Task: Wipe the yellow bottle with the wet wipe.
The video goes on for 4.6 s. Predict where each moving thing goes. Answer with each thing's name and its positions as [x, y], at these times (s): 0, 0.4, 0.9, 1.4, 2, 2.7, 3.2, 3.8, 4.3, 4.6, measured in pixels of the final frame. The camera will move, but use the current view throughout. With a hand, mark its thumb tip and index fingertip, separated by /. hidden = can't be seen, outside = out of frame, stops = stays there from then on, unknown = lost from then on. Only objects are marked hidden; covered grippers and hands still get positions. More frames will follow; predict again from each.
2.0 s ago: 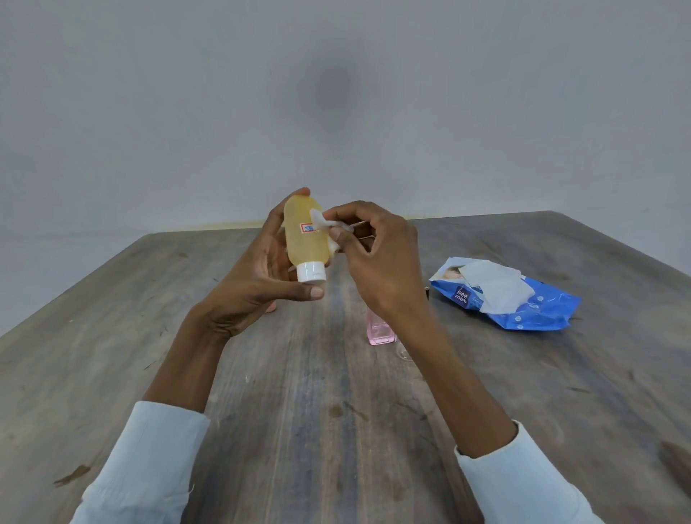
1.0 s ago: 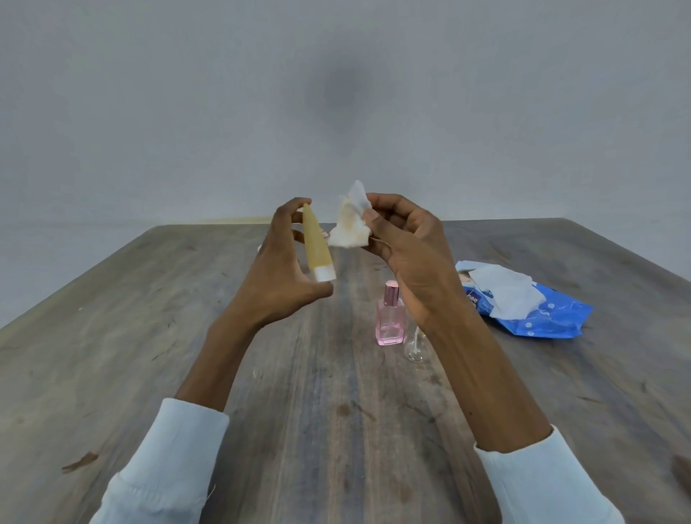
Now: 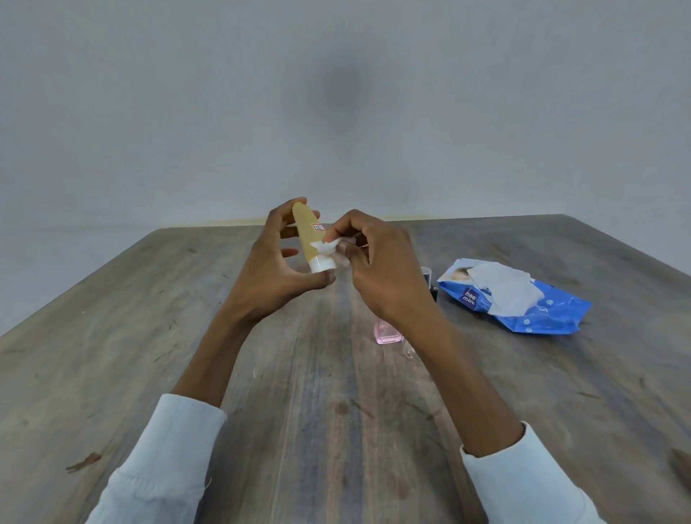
yellow bottle with white cap: [312, 237] [310, 235] [315, 236] [308, 229] [304, 224] [298, 236] [302, 235] [294, 254] [292, 254] [291, 247]
white wet wipe: [329, 247] [323, 241] [332, 239] [348, 220] [344, 235] [334, 235] [341, 255] [310, 242] stops
left hand: [336, 276]/[307, 201] [331, 279]/[307, 203] [337, 276]/[311, 206] [334, 264]/[299, 202] [329, 240]/[280, 207] [304, 209]/[292, 229] [312, 210]/[285, 213] [294, 227]/[290, 252] [290, 227]/[292, 253] [287, 216]/[289, 240]
right hand: [348, 246]/[333, 242] [343, 242]/[325, 238] [346, 242]/[333, 233] [359, 216]/[355, 204] [353, 230]/[343, 223] [321, 243]/[323, 232] [338, 238]/[336, 237] [328, 238]/[310, 229] [314, 252]/[313, 233] [314, 248]/[312, 228]

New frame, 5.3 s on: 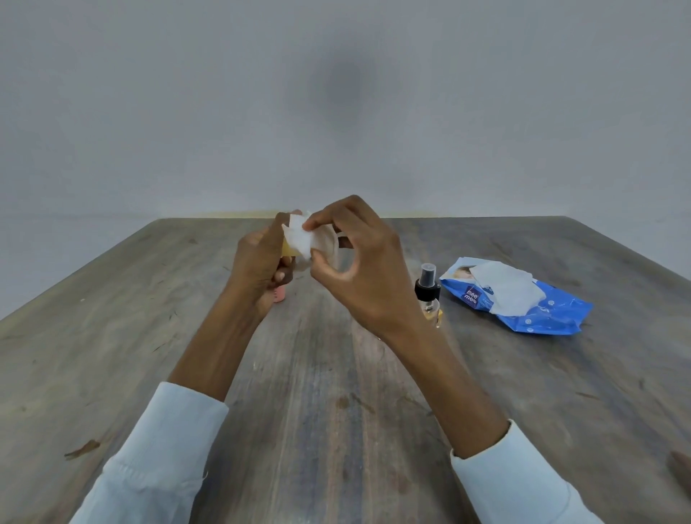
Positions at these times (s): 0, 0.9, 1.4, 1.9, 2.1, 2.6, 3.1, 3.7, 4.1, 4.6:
yellow bottle with white cap: [288, 246] [300, 222] [302, 224] [305, 209] [282, 200] [332, 269] [330, 253] [330, 253] [325, 252] [333, 266]
white wet wipe: [309, 238] [340, 223] [339, 224] [336, 234] [339, 223] [320, 227] [329, 218] [330, 219] [327, 216] [337, 233]
left hand: [292, 210]/[295, 237] [310, 196]/[276, 206] [311, 197]/[276, 206] [324, 205]/[300, 207] [293, 190]/[281, 188] [336, 247]/[342, 251] [331, 245]/[338, 250] [331, 242]/[336, 255] [326, 239]/[330, 256] [336, 256]/[338, 272]
right hand: [321, 251]/[314, 227] [352, 228]/[357, 213] [352, 231]/[354, 226] [340, 245]/[346, 233] [348, 230]/[349, 221] [337, 223]/[333, 209] [347, 213]/[338, 229] [346, 211]/[339, 235] [346, 209]/[338, 230] [350, 216]/[350, 243]

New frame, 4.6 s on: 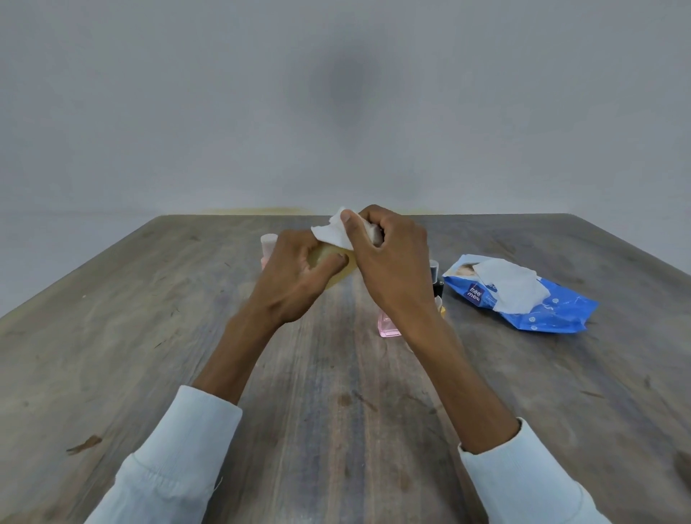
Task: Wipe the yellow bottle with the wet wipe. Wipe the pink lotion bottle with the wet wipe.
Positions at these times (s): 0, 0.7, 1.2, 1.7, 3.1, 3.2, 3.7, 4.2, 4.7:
yellow bottle with white cap: [335, 263] [325, 233] [360, 292] [351, 296] stops
white wet wipe: [339, 229] [336, 213] [344, 210] [337, 214] [345, 208] [346, 215] [342, 222] [311, 239] [338, 226]
pink lotion bottle: [268, 256] [268, 256] [268, 256] hidden [301, 276] [306, 277] [317, 265] [307, 266] [323, 264]
left hand: [337, 253]/[340, 269] [328, 225]/[329, 230] [367, 285]/[364, 286] [301, 223]/[304, 231] [284, 231]/[314, 221] [292, 234]/[319, 223] [301, 225]/[310, 212] [308, 220]/[308, 213] [301, 224]/[314, 214]
right hand: [352, 213]/[352, 239] [350, 212]/[349, 227] [360, 206]/[356, 222] [354, 209]/[348, 227] [356, 210]/[357, 199] [348, 216]/[348, 204] [346, 226]/[335, 215] [323, 243]/[310, 233] [352, 231]/[332, 219]

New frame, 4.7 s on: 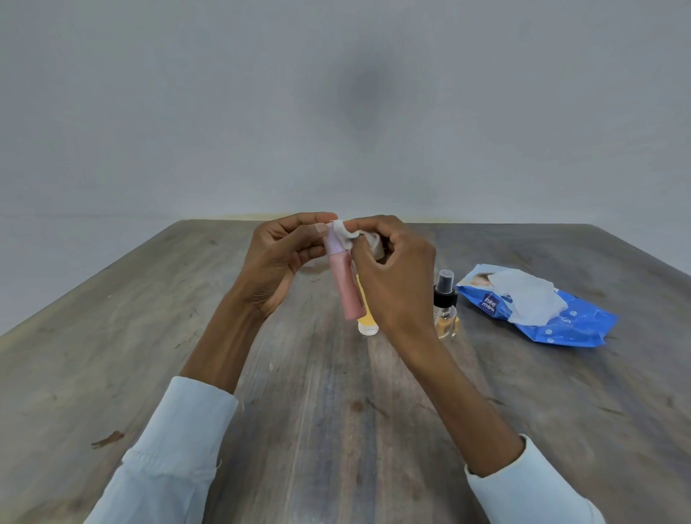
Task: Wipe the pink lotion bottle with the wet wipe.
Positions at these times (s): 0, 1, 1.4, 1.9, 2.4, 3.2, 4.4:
white wet wipe: [355, 234] [327, 242] [326, 260] [311, 271] [303, 280] [332, 271] [360, 222]
pink lotion bottle: [343, 273] [327, 266] [295, 246] [292, 254] [281, 262] [282, 261] [315, 233]
left hand: [319, 232]/[331, 222] [312, 211]/[317, 222] [277, 200]/[292, 211] [285, 214]/[276, 230] [271, 224]/[262, 241] [254, 211]/[262, 244] [273, 201]/[289, 233]
right hand: [368, 240]/[349, 228] [350, 252]/[328, 243] [332, 264]/[317, 259] [324, 275]/[309, 275] [316, 283]/[301, 282] [348, 272]/[328, 275] [377, 235]/[364, 221]

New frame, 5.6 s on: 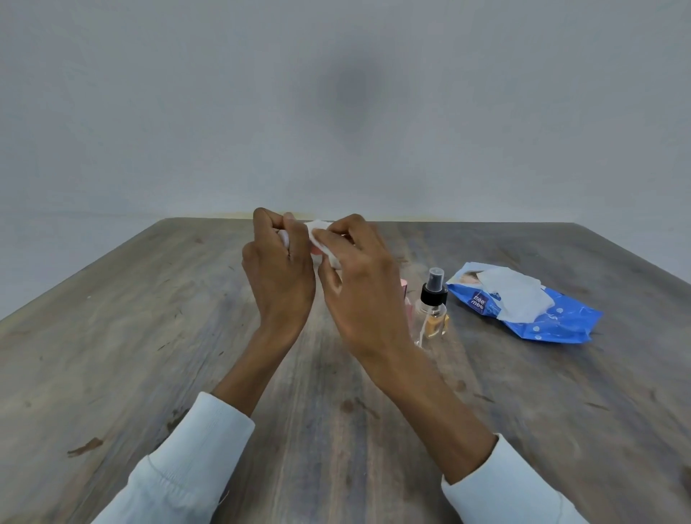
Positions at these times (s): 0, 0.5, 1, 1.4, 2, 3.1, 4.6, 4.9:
white wet wipe: [321, 237] [337, 236] [303, 240] [321, 231] [372, 212] [339, 233] [345, 243] [332, 237]
pink lotion bottle: [315, 246] [328, 251] [332, 241] [334, 233] [334, 228] [298, 240] [301, 231] [290, 230]
left hand: [285, 211]/[288, 235] [308, 213]/[304, 231] [264, 219]/[280, 242] [297, 234]/[315, 258] [298, 241]/[312, 246] [262, 241]/[276, 242] [256, 223]/[271, 230] [247, 220]/[265, 229]
right hand: [333, 259]/[319, 231] [337, 239]/[326, 231] [311, 263]/[296, 232] [328, 259]/[319, 222] [384, 234]/[373, 193] [344, 243]/[332, 210] [350, 252]/[338, 242] [345, 247]/[339, 243]

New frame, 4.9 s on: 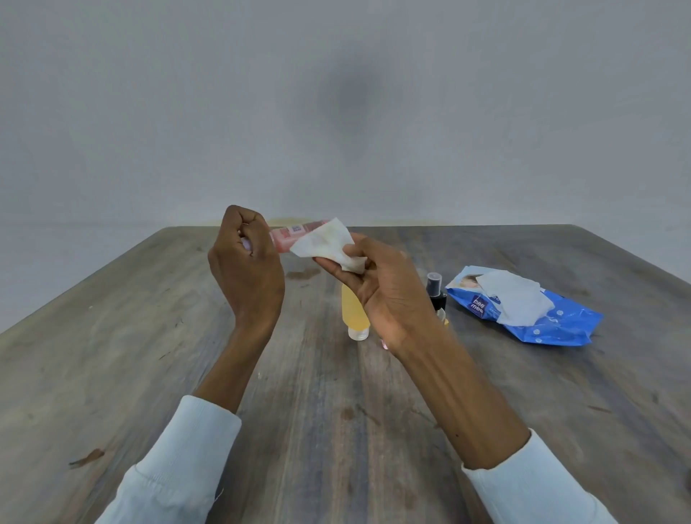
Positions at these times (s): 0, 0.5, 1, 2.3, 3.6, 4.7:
white wet wipe: [329, 244] [299, 240] [317, 241] [313, 250] [331, 288] [344, 228]
pink lotion bottle: [288, 238] [303, 255] [290, 248] [289, 255] [296, 258] [326, 267]
left hand: [246, 229]/[263, 237] [265, 230]/[281, 241] [247, 228]/[264, 238] [263, 246]/[274, 250] [274, 215]/[285, 210] [346, 266]/[341, 294]
right hand: [343, 254]/[336, 250] [326, 268]/[303, 237] [337, 250]/[323, 216] [308, 262]/[305, 234] [327, 256]/[305, 274] [349, 220]/[332, 224]

